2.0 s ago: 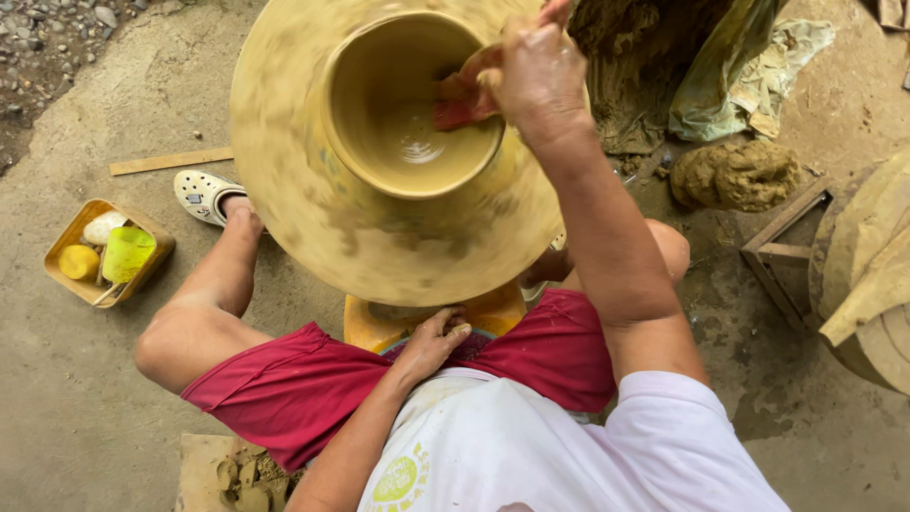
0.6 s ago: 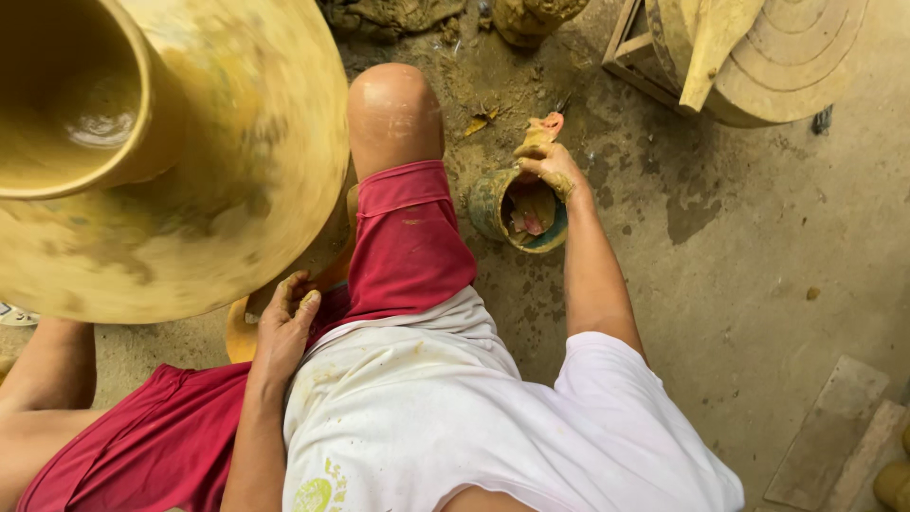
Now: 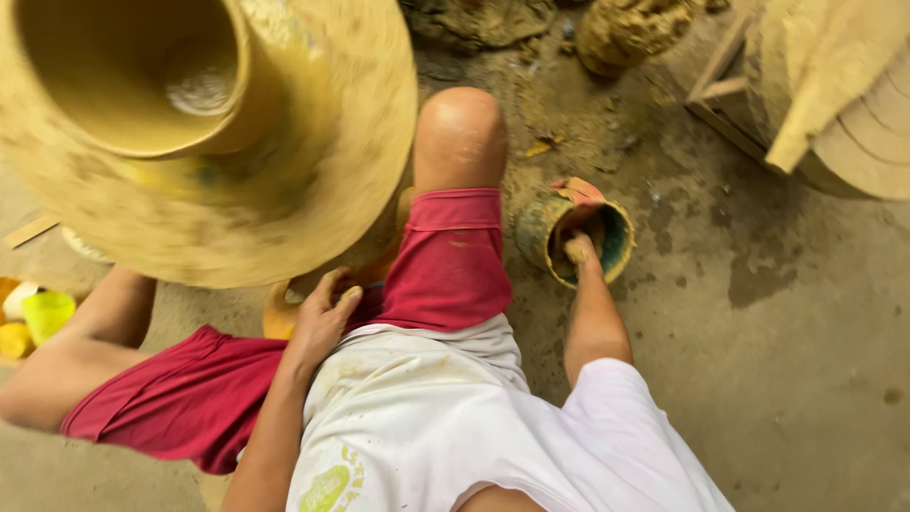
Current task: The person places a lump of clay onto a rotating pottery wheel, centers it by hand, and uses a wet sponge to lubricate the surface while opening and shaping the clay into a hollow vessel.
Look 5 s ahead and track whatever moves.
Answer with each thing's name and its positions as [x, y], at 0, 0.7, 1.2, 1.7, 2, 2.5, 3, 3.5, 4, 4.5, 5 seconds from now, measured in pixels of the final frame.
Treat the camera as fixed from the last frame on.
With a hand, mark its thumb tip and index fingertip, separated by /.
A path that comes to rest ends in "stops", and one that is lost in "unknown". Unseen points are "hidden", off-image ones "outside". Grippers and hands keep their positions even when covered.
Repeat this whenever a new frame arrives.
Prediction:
flat wooden shaping rib: hidden hidden [627, 251] outside [331, 27] [338, 36] [339, 37] [339, 42] [340, 37] [332, 46] [346, 45]
wet clay pot: [142, 64] [142, 64] [142, 64] [142, 64] [142, 64] [142, 64] [142, 64] [142, 64] [142, 64] [155, 31] [156, 36]
left hand: [357, 290]/[349, 270] [360, 282]/[351, 262] [246, 229]/[241, 205] [335, 254]/[343, 260] [361, 268]/[365, 250] [362, 267]/[365, 251] [361, 267]/[363, 251] [153, 186]/[125, 189] [248, 187]/[235, 148] outside/[280, 48] outside/[304, 60]
right hand: [560, 251]/[565, 242] [577, 234]/[572, 217] [641, 254]/[647, 246] outside [328, 50]/[326, 27] [345, 60]/[326, 33] [345, 64]/[329, 44] [345, 67]/[333, 49] [337, 59]/[327, 38] [328, 54]/[319, 34] [322, 53]/[315, 31]

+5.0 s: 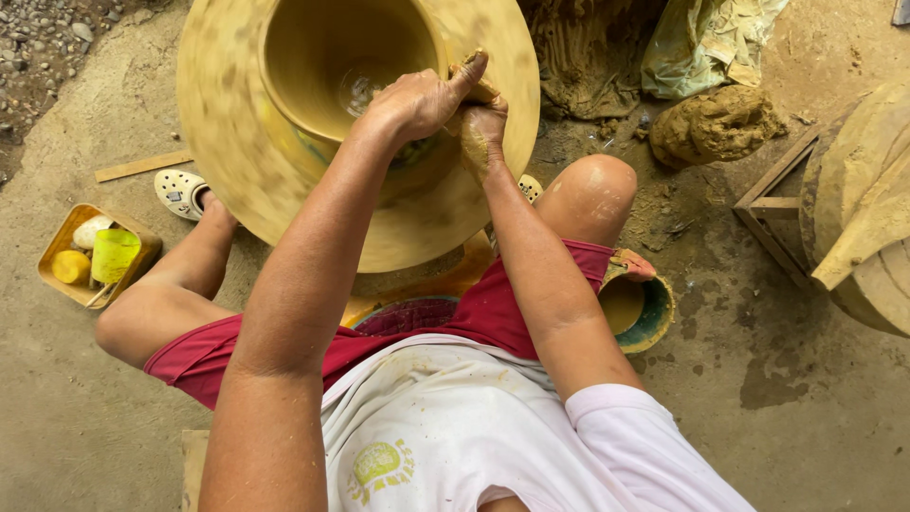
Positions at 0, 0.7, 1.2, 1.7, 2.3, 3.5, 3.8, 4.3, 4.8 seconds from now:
left hand: [486, 61]/[449, 104] [496, 71]/[431, 88] [499, 92]/[428, 79] [498, 94]/[424, 67] [492, 99]/[418, 56] [483, 106]/[423, 61] [478, 108]/[421, 69] [466, 125]/[416, 83] [264, 190]/[218, 212]
right hand: [454, 95]/[455, 75] [453, 90]/[458, 70] [462, 91]/[463, 84] [459, 94]/[464, 85] [465, 92]/[464, 79] [452, 102]/[453, 96] [447, 109]/[454, 111] [448, 120]/[451, 105] [445, 117]/[453, 88]

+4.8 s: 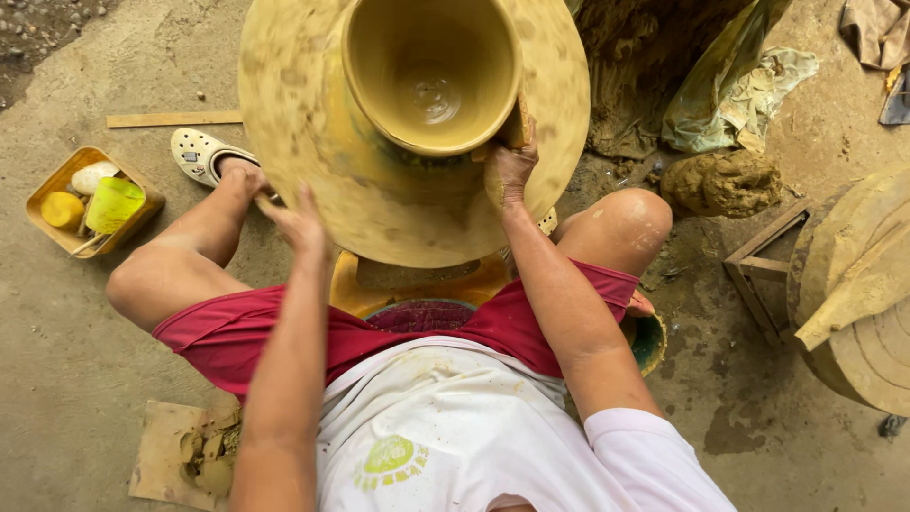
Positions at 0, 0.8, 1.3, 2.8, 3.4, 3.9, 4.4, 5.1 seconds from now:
left hand: [305, 179]/[252, 194] [441, 298]/[442, 306] [526, 102]/[485, 138] [557, 123]/[492, 82] [550, 120]/[489, 74] [559, 135]/[498, 74] [558, 134]/[492, 74] [562, 137]/[500, 74]
right hand: [494, 140]/[507, 115] [495, 147]/[502, 126] [495, 145]/[503, 120] [493, 136]/[507, 111] [495, 140]/[508, 112] [488, 142]/[498, 127] [486, 142]/[494, 135] [489, 144]/[496, 145]

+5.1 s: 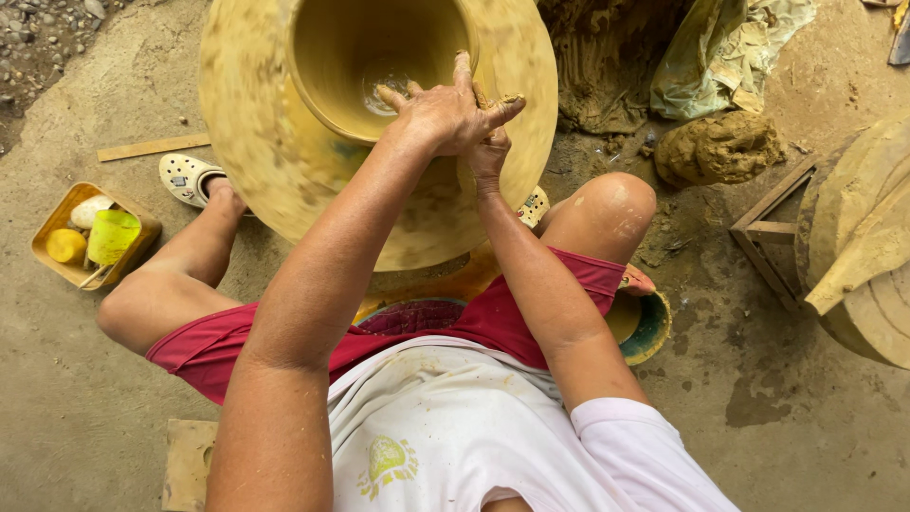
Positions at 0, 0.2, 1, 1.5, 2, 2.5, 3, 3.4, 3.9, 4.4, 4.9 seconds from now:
flat wooden shaping rib: [481, 100] [480, 100] [478, 99] [483, 101] [601, 69] [655, 312] hidden hidden hidden hidden hidden
left hand: [522, 110]/[455, 50] [521, 105]/[451, 52] [514, 115]/[447, 53] [512, 111]/[452, 53] [265, 42]/outside [260, 191]/[236, 180] [216, 171]/[197, 160] [248, 194]/[261, 196] [278, 196]/[278, 199] [222, 345]/[221, 314] [273, 387]/[279, 388]
right hand: [462, 125]/[469, 126] [462, 125]/[469, 126] [461, 125]/[468, 129] [461, 127]/[470, 128] [575, 94]/[615, 74] [669, 299]/[679, 294] [781, 228]/[763, 230] [633, 37]/[640, 6] [545, 28]/[545, 2] [548, 61]/[541, 43] [574, 45]/[578, 25]

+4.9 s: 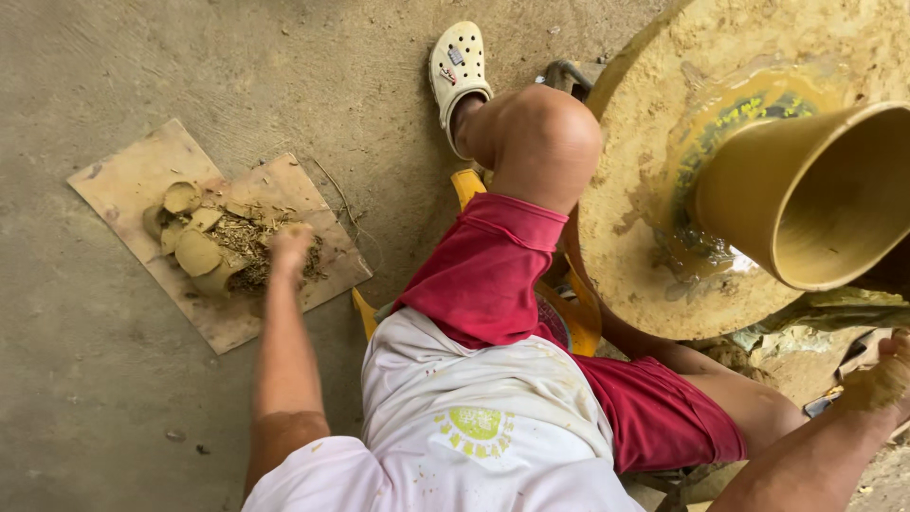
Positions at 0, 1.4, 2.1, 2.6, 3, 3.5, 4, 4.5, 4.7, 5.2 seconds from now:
thin cutting string: [338, 199] [356, 77] outside [747, 218] [748, 239] [744, 243] [790, 249] [905, 307] outside outside
left hand: [309, 228]/[309, 233] outside outside [847, 161]/[858, 135] [741, 160]/[744, 138] [678, 63]/[682, 47] outside outside [878, 184]/outside outside
right hand: [906, 321]/outside outside outside [819, 298]/[799, 275] [819, 364]/[813, 342] [851, 407]/[855, 389] outside outside outside outside

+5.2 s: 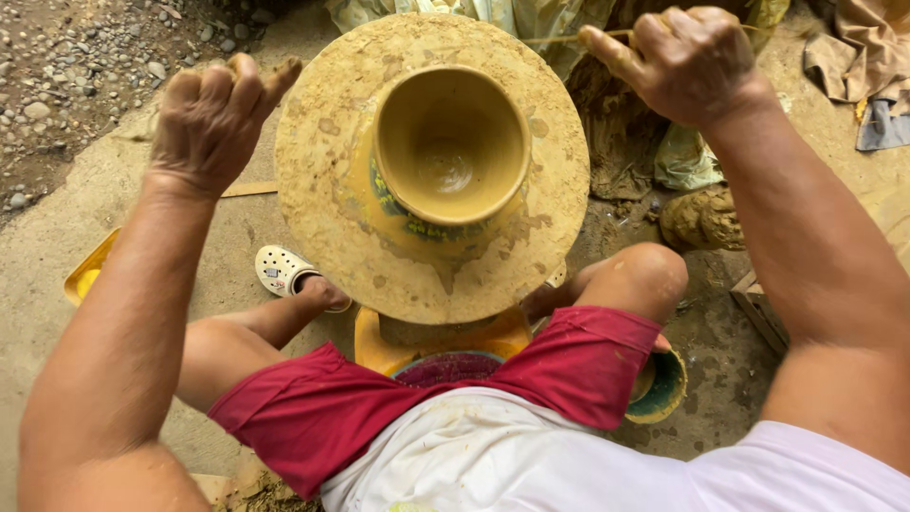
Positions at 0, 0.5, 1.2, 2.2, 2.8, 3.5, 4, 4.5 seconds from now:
thin cutting string: [444, 48] [395, 100] [461, 206] [449, 227] [434, 279] hidden hidden hidden
left hand: [239, 87]/[289, 69] [253, 129]/[300, 104] [389, 231]/[389, 206] [408, 348]/[406, 350] [462, 350]/[449, 297] [181, 430]/[147, 429] [189, 424]/[108, 435] [304, 314]/[175, 296]
right hand: [625, 39]/[583, 29] [520, 92]/[524, 89] [540, 174]/[514, 164] [505, 262]/[501, 258] [462, 305]/[461, 299] [825, 218]/[831, 215] unknown

